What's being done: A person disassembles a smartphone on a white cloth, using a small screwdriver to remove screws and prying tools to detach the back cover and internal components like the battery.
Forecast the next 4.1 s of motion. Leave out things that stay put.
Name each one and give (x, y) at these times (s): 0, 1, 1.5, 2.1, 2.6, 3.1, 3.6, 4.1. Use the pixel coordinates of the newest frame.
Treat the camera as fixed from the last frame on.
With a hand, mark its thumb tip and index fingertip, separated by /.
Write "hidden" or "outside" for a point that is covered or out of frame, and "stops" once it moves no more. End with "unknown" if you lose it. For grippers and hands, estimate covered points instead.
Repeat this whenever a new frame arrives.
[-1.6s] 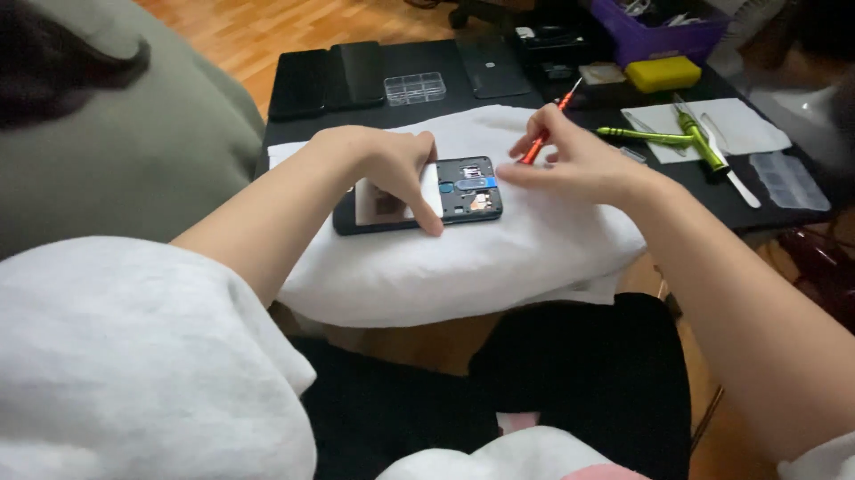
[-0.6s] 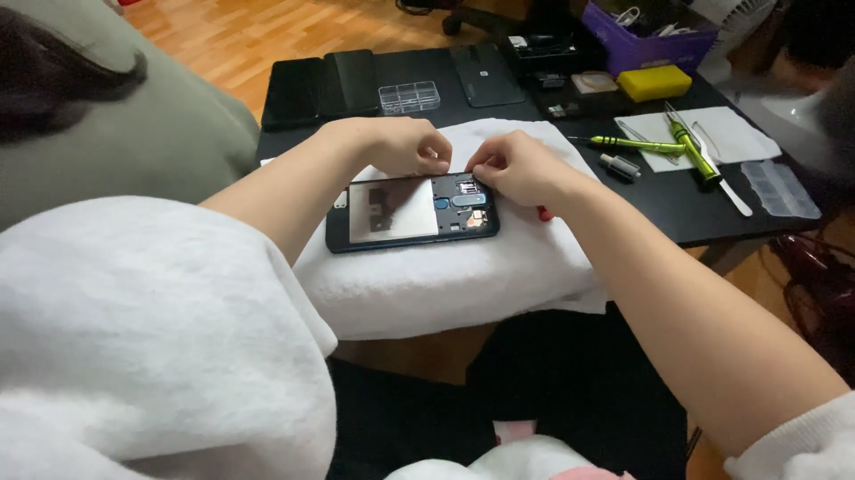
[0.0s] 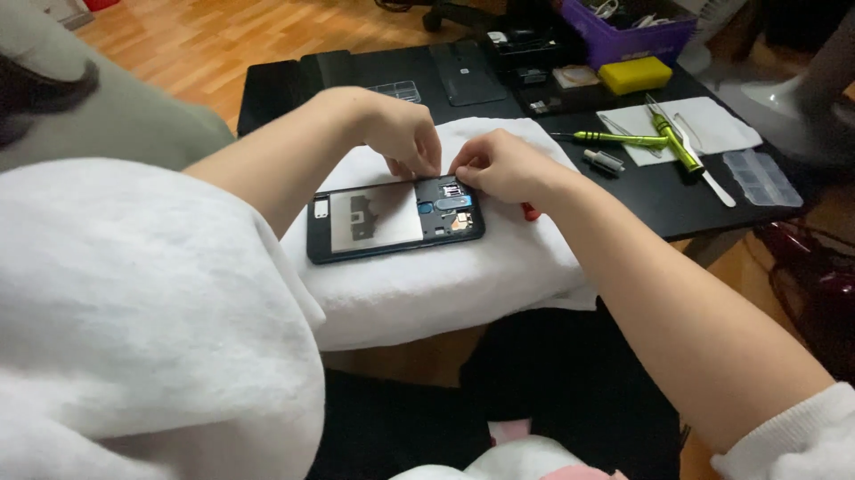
black phone midframe cover: (395, 217) (393, 219) (395, 216) (404, 209) (418, 202) (411, 202) stops
smartphone body with battery: (395, 223) (393, 225) (395, 221) (404, 213) (419, 206) stops
small SIM card tray: hidden (405, 177) (408, 164) (438, 129) (605, 52) hidden hidden hidden
left hand: (422, 178)/(436, 176) (421, 170)/(424, 177) (419, 150)/(414, 158) (427, 115)/(430, 118) (437, 165)/(425, 163) (449, 247)/(427, 171) (454, 243)/(419, 175) (458, 231)/(423, 169)
right hand: (460, 177)/(451, 177) (461, 176)/(448, 171) (461, 177)/(449, 174) (452, 127)/(444, 125) (625, 53)/(618, 48) (614, 77)/(622, 72) (467, 152)/(461, 129) (465, 247)/(443, 166)

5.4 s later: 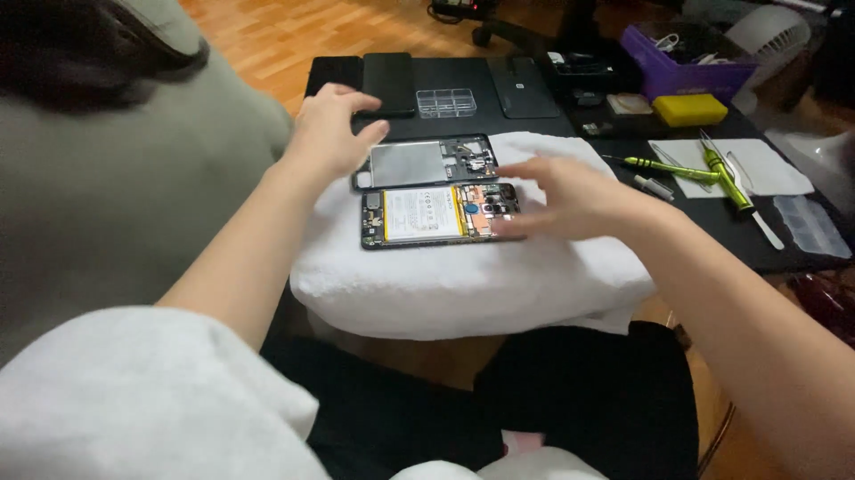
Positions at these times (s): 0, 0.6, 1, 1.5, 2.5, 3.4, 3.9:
black phone midframe cover: (425, 161) (425, 161) (425, 161) (425, 161) (428, 159) (457, 162) (461, 166)
left hand: (380, 128)/(377, 108) (422, 184)/(431, 173) (421, 182)/(434, 174) (423, 178)/(432, 173) (465, 176)/(462, 182) (455, 178)/(450, 185) (453, 180)/(450, 187)
right hand: (496, 232)/(504, 175) (509, 239)/(509, 180) (505, 241)/(506, 177) (504, 259)/(502, 181) (503, 177)/(488, 160) (499, 166)/(479, 161) (489, 170)/(475, 162)

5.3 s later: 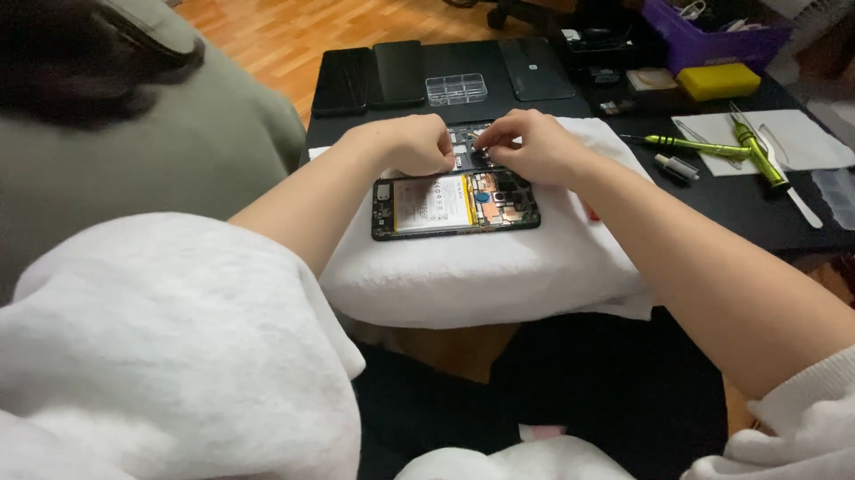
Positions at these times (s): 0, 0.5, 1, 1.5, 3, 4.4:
left hand: (439, 166)/(449, 173) (421, 161)/(451, 174) (422, 161)/(450, 174) (424, 158)/(448, 174) (442, 245)/(451, 168) (435, 246)/(444, 177)
right hand: (497, 156)/(481, 145) (496, 157)/(481, 145) (497, 160)/(483, 148) (498, 158)/(484, 146) (502, 153)/(498, 118) (493, 182)/(475, 114)

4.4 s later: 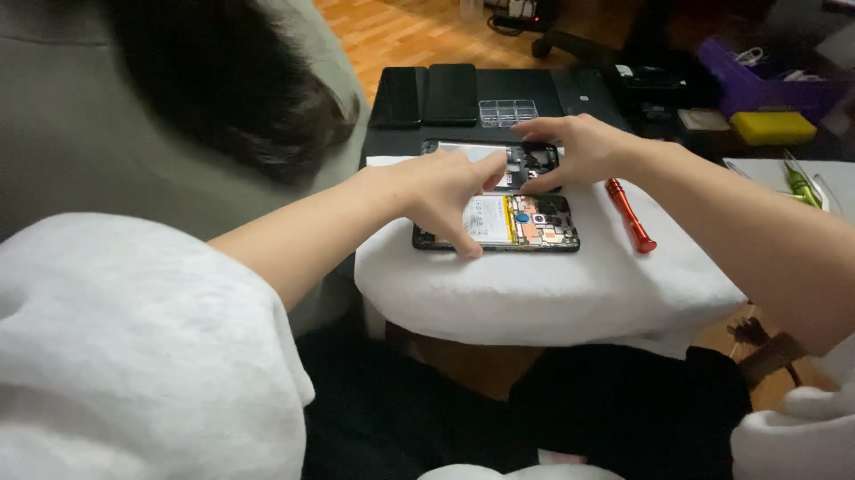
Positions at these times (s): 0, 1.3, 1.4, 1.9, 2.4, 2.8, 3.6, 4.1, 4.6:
red precision screwdriver: (627, 212) (627, 212) (627, 212) (627, 212) (627, 212) (627, 212) (663, 115) (638, 121) (633, 114)
black phone midframe cover: (497, 165) (504, 236) (502, 236) (500, 227) (500, 227) (500, 227) (500, 227) (500, 203) (503, 194)
smartphone body with battery: (496, 223) (459, 174) (462, 172) (465, 139) stops
left hand: (474, 253)/(488, 188) (441, 209)/(435, 150) (450, 207)/(448, 145) (474, 150)/(470, 96) (491, 111)/(490, 92) outside (529, 214)/(520, 166) (539, 241)/(498, 179) (536, 241)/(508, 162)
right hand: (533, 197)/(520, 130) (568, 267)/(525, 172) (561, 271)/(524, 178) (337, 329)/(217, 247) outside/(209, 459) (563, 156)/(553, 151) (630, 151)/(625, 132) (606, 127)/(595, 152) (598, 123)/(591, 142)

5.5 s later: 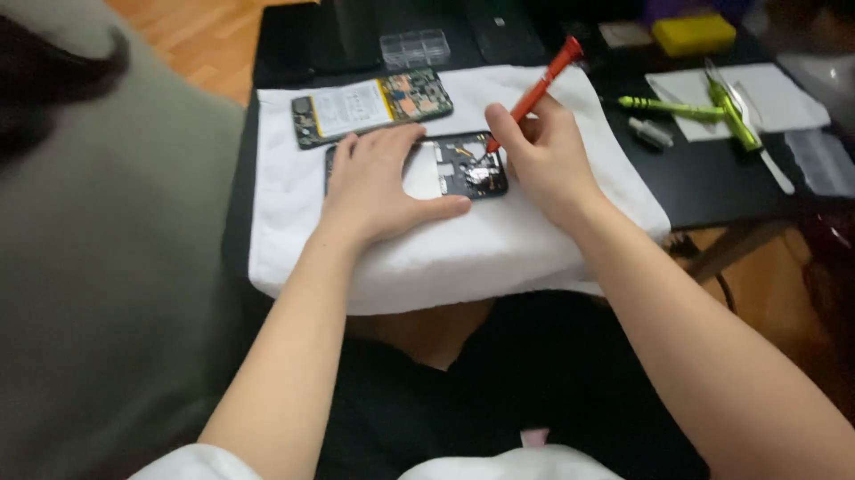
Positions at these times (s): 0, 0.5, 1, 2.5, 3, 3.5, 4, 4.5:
red precision screwdriver: (534, 95) (528, 98) (475, 86) (484, 102) (480, 103) (477, 101) (470, 109) (470, 107)
left hand: (465, 209)/(417, 135) (476, 204)/(421, 133) (477, 208)/(423, 133) (430, 199)/(429, 134) (435, 203)/(430, 136) (432, 204)/(441, 139) stops
right hand: (493, 112)/(502, 128) (490, 106)/(501, 123) (446, 122)/(477, 132) (480, 141)/(514, 25) (465, 140)/(502, 21) (454, 146)/(497, 25) (464, 149)/(497, 25) (454, 146)/(492, 28)

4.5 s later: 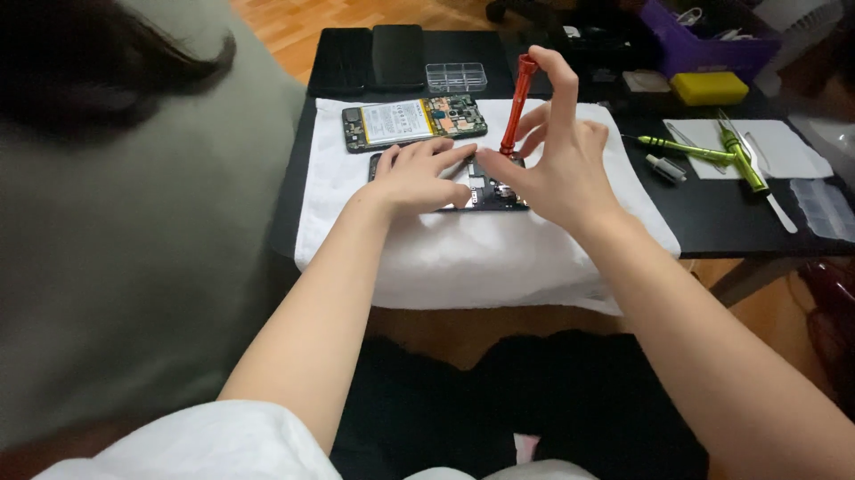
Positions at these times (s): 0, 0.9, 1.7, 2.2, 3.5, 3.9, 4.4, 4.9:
right hand: (485, 155)/(535, 54) (518, 153)/(542, 58) (486, 155)/(529, 55) (520, 153)/(549, 54) (502, 149)/(544, 49) (497, 147)/(551, 50) stops

